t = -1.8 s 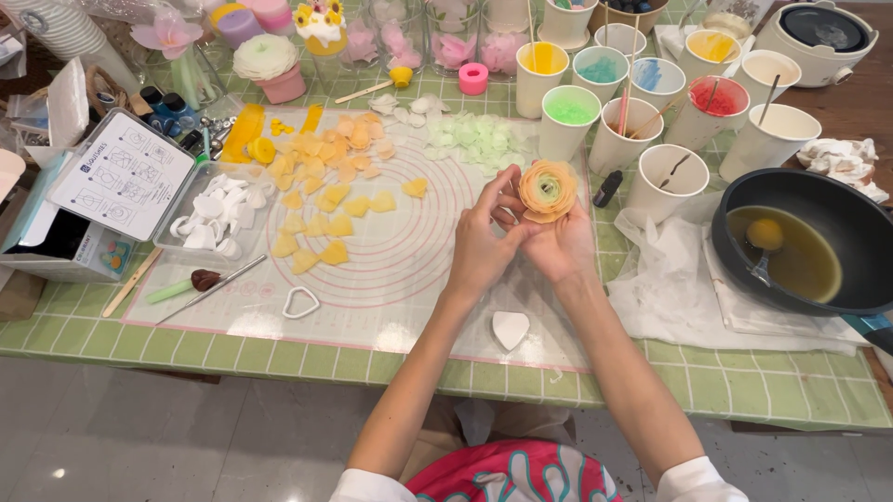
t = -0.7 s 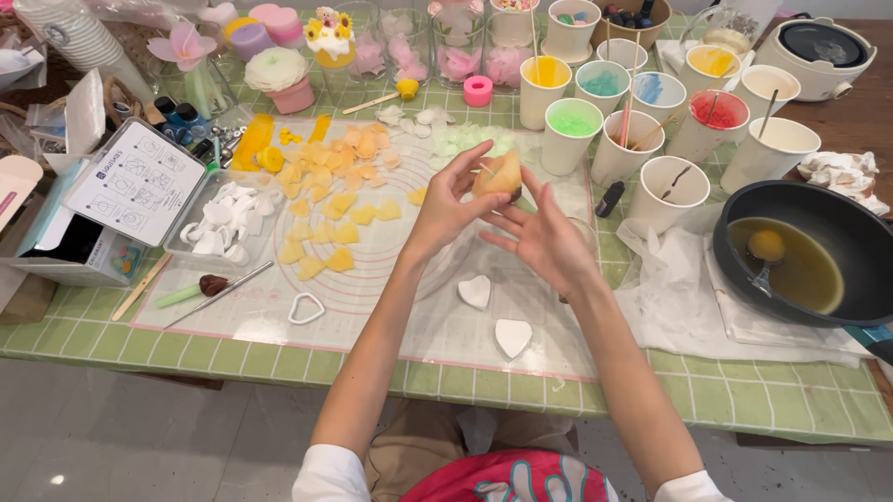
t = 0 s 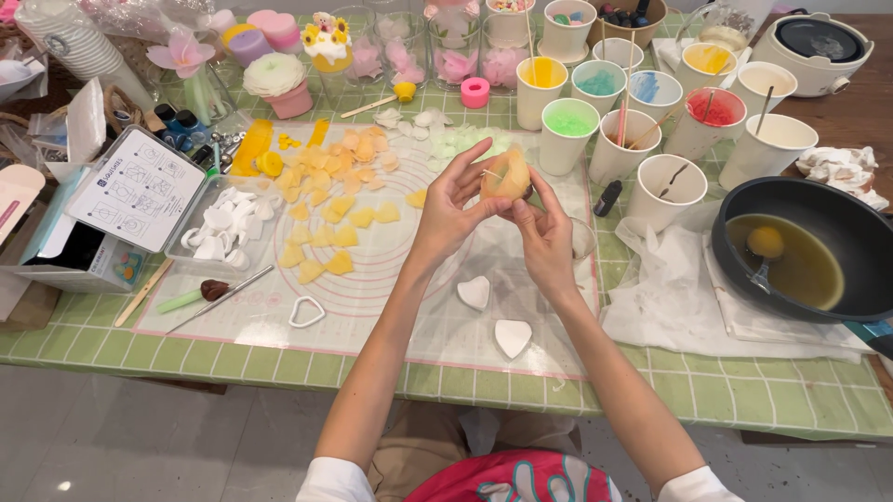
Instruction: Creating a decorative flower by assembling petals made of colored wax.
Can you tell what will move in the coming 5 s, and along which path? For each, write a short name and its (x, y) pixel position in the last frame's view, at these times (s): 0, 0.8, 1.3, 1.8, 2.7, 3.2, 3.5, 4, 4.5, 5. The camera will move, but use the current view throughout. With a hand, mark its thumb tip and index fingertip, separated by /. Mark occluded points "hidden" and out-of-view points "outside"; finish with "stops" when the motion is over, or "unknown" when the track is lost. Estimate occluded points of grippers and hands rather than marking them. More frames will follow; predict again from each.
orange wax flower with green center: (508, 176) (508, 175) (517, 176) (534, 189) (519, 226) (523, 222) (542, 208) (543, 206) (553, 200) (543, 200)
left hand: (509, 207)/(491, 140) (513, 210)/(490, 137) (525, 212)/(499, 137) (539, 209)/(517, 131) (517, 198)/(527, 199) (520, 194)/(527, 188) (515, 182)/(525, 176) (526, 192)/(537, 174) (531, 199)/(538, 174) (528, 199)/(532, 173)
right hand: (517, 201)/(525, 164) (530, 197)/(529, 160) (541, 197)/(541, 164) (577, 181)/(533, 163) (542, 202)/(512, 200) (543, 200)/(508, 197) (560, 196)/(528, 186) (568, 193)/(543, 176) (574, 194)/(543, 175) (565, 193)/(529, 176)

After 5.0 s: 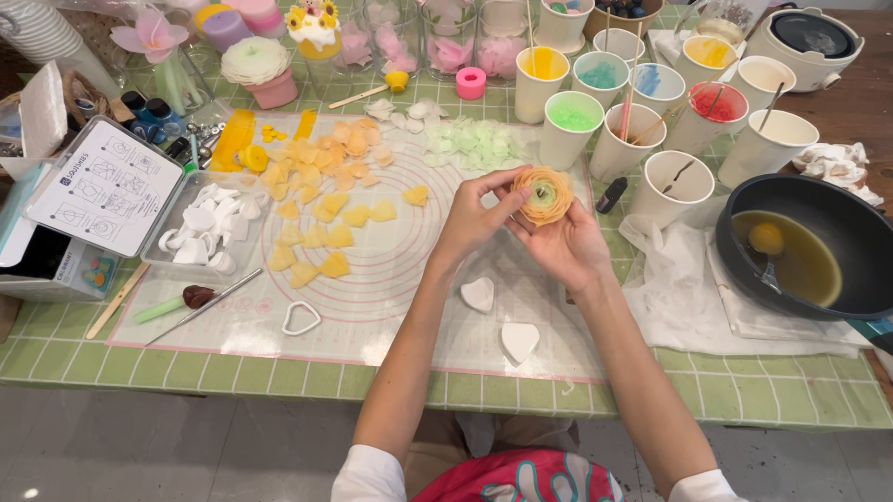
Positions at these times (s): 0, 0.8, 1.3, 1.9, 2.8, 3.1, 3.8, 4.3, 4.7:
orange wax flower with green center: (541, 195) (547, 191) (548, 195) (548, 204) (535, 211) (523, 218) (484, 221) (483, 215) (496, 221)
thin yellow-orange wax petal: hidden hidden hidden hidden (305, 154) (297, 139) (779, 199) (753, 229) (676, 206)
left hand: (527, 195)/(530, 167) (534, 204)/(534, 163) (539, 221)/(541, 163) (525, 212)/(536, 178) (302, 170)/(304, 164) (302, 150)/(303, 134) (774, 192)/(775, 183) (727, 218)/(735, 218) (744, 223)/(750, 222)
right hand: (563, 188)/(526, 171) (566, 186)/(531, 170) (569, 187)/(535, 169) (565, 187)/(533, 168) (544, 201)/(515, 187) (537, 202)/(509, 189) (506, 198)/(473, 188) (503, 192)/(472, 182) (515, 199)/(483, 192)

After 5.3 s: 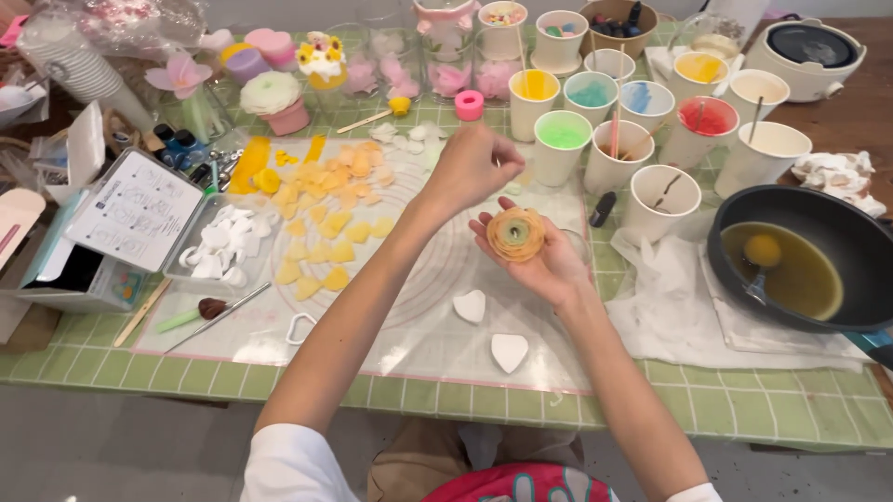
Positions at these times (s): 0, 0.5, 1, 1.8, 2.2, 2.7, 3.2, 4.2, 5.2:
thin yellow-orange wax petal: (525, 176) (526, 203) (529, 214) (529, 217) (526, 213) (526, 213) (524, 213) (526, 206) (525, 200)
left hand: (517, 167)/(516, 161) (515, 193)/(519, 196) (516, 208)/(522, 210) (518, 215)/(522, 215) (512, 208)/(519, 211) (516, 208)/(522, 211) (515, 208)/(520, 210) (524, 196)/(530, 192) (523, 196)/(524, 193)

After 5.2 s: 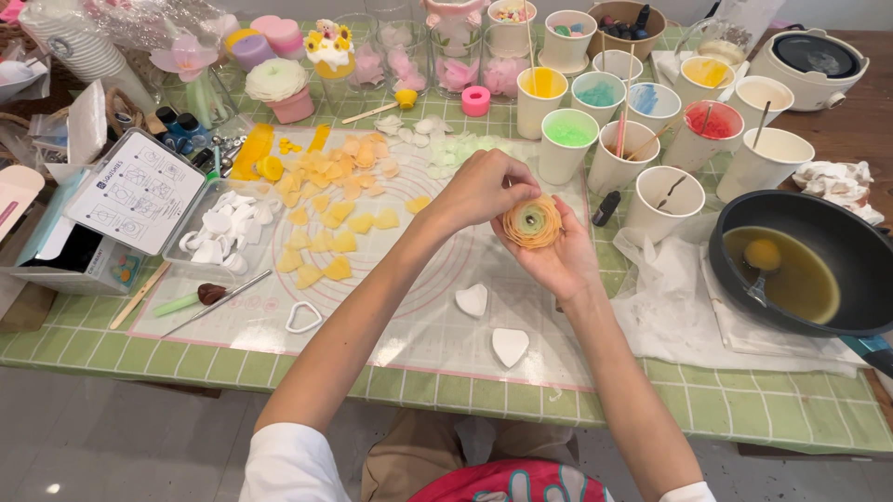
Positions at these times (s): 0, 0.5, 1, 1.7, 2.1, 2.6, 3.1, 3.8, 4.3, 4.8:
orange wax flower with green center: (532, 220) (531, 218) (533, 218) (544, 203) (539, 206) (540, 216) (541, 214) (536, 223) (529, 228) (525, 228)
left hand: (533, 193)/(534, 190) (534, 191)/(534, 186) (536, 191)/(537, 187) (538, 246)/(537, 166) (537, 242)/(536, 160) (543, 257)/(531, 179) (529, 247)/(512, 178) (464, 198)/(454, 164) (305, 173)/(307, 172) (314, 180)/(315, 174)
right hand: (553, 203)/(518, 188) (554, 204)/(521, 188) (556, 206)/(523, 188) (568, 192)/(532, 176) (569, 195)/(533, 177) (565, 199)/(530, 183) (561, 197)/(528, 184) (555, 200)/(530, 193) (540, 207)/(524, 201) (541, 211)/(522, 204)

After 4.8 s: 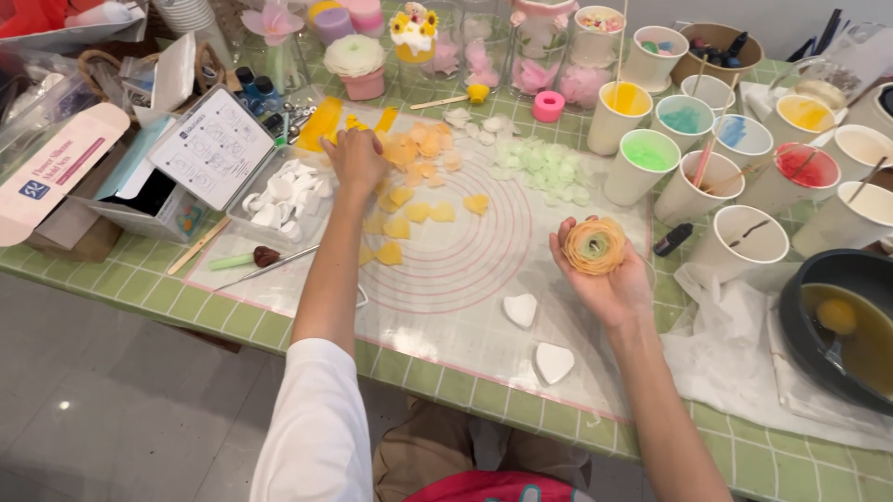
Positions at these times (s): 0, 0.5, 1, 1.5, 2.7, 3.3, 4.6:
orange wax flower with green center: (593, 245) (588, 248) (583, 249) (595, 245) (601, 235) (617, 176) (660, 164)
thin pale yellow wax petal: (377, 151) (393, 115) (631, 143) (624, 205) (492, 117) (521, 188) (510, 168)
left hand: (376, 157)/(378, 151) (385, 105)/(394, 101) (632, 134)/(645, 108) (627, 197)/(625, 192) (483, 119)/(482, 112) (515, 185)/(513, 184) (508, 169)/(507, 168)
right hand: (612, 231)/(595, 220) (608, 235)/(591, 215) (605, 237)/(588, 208) (620, 233)/(602, 206) (619, 221)/(604, 202) (633, 134)/(601, 144) (688, 157)/(678, 122)

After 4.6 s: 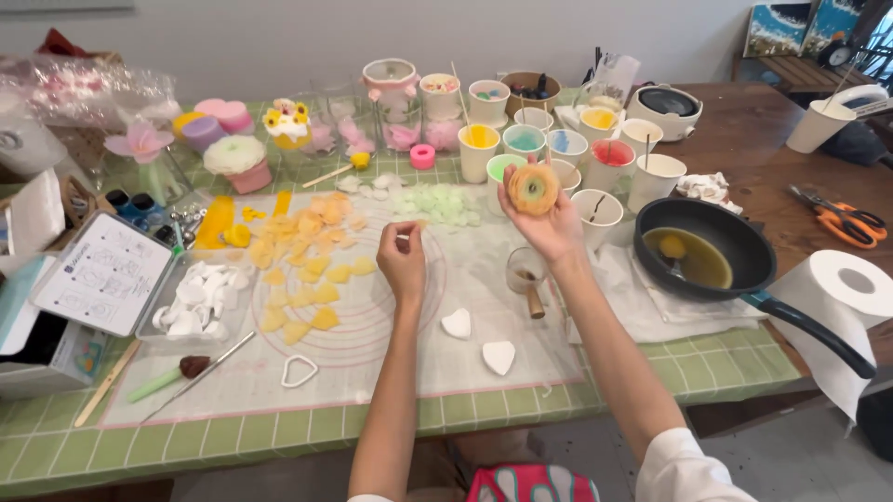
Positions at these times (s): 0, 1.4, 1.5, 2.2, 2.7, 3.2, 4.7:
orange wax flower with green center: (533, 190) (527, 210) (527, 215) (519, 224) (525, 228) (545, 233) (540, 240)
thin pale yellow wax petal: (417, 227) (475, 180) (507, 191) (667, 248) (686, 227) (548, 189) (557, 217)
left hand: (416, 229)/(414, 229) (466, 180)/(465, 175) (558, 163)/(555, 156) (647, 236)/(652, 240) (684, 218)/(682, 217) (545, 180)/(545, 176) (543, 219)/(551, 218)
right hand: (550, 179)/(533, 156) (534, 200)/(512, 185) (535, 204)/(515, 187) (532, 207)/(515, 192) (545, 211)/(528, 192) (557, 212)/(535, 199) (555, 212)/(530, 206)

